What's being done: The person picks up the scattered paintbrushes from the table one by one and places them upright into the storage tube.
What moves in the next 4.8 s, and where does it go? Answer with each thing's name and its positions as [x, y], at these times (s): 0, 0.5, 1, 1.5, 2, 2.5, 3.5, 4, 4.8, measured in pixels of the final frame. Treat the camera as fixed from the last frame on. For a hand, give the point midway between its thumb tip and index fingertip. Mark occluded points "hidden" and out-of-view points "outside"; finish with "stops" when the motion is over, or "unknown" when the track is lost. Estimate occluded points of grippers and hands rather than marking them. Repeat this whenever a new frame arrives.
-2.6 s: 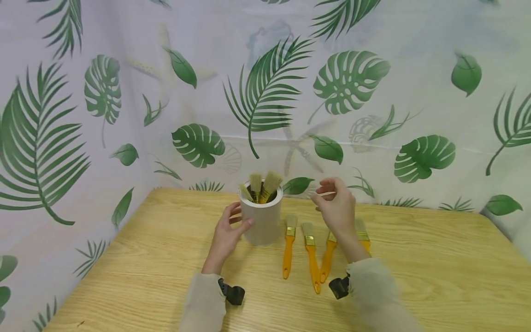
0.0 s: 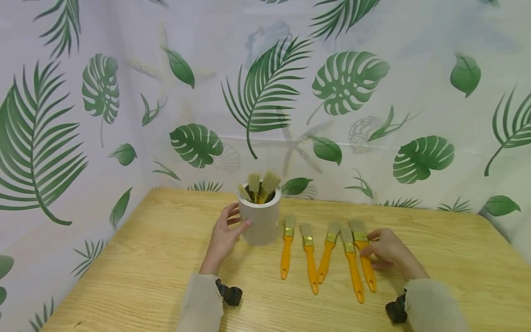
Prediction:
wide orange-handled paintbrush: [364, 253] [367, 253] [369, 250] [364, 244] [357, 233] [347, 222] [338, 207] [334, 197] [326, 180]
right hand: [365, 237] [368, 237] [369, 233] [368, 228] [362, 220] [352, 212] [346, 199] [342, 191] [333, 177]

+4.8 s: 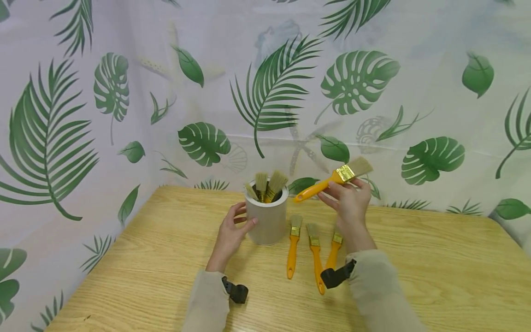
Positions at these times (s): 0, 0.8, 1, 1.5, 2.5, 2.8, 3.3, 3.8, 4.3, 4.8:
wide orange-handled paintbrush: [334, 180] [303, 171] [285, 173] hidden hidden hidden hidden hidden hidden hidden
right hand: [340, 177] [311, 168] [297, 171] [313, 184] [372, 217] [375, 225] [370, 235] [363, 241] stops

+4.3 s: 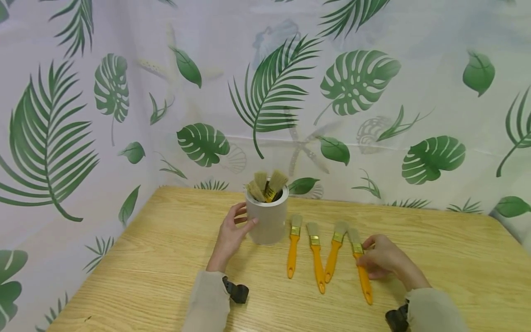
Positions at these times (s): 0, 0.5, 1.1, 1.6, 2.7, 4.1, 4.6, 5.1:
narrow orange-handled paintbrush: [361, 263] [364, 264] [362, 253] [356, 242] [341, 218] [326, 187] [313, 175] [276, 193]
right hand: [360, 247] [362, 244] [363, 231] [359, 224] [347, 203] [337, 182] [323, 174] [296, 177]

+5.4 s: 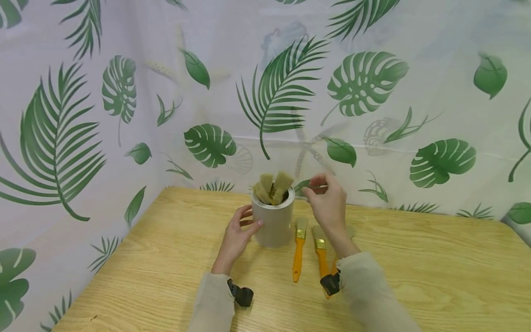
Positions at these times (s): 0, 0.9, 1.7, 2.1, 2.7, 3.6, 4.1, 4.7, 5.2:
narrow orange-handled paintbrush: [338, 257] [338, 257] [338, 257] [342, 255] [343, 256] [347, 250] [347, 232] [353, 206] [352, 189]
right hand: [312, 184] [350, 212] [353, 230] [350, 236] [347, 243] [349, 232] [351, 218] [360, 197] [361, 182]

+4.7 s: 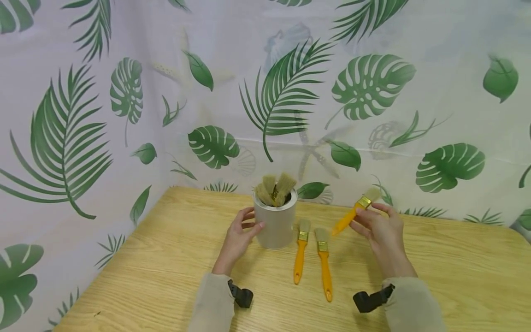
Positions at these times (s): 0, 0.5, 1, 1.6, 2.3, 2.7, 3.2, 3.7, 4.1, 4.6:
narrow orange-handled paintbrush: [356, 211] [355, 194] [349, 184] [329, 174] [284, 190] hidden hidden hidden hidden hidden
right hand: [364, 201] [365, 186] [359, 179] [340, 169] [310, 176] [323, 185] [332, 201] [335, 216] [336, 228] [332, 240]

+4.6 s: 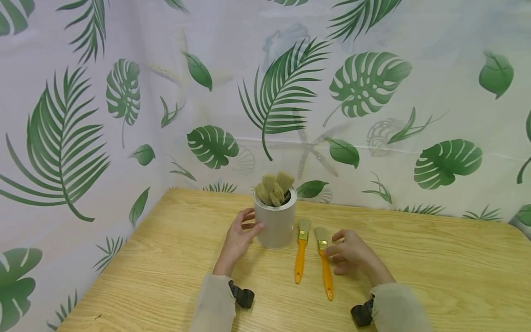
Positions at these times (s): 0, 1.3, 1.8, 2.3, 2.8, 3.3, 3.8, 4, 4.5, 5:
narrow orange-handled paintbrush: [324, 260] [331, 254] [333, 245] [335, 234] [337, 219] [341, 202] [345, 182] [339, 176] [322, 169] [291, 179]
right hand: [332, 238] [335, 237] [338, 228] [341, 217] [346, 206] [351, 194] [354, 179] [347, 174] [330, 167] [306, 171]

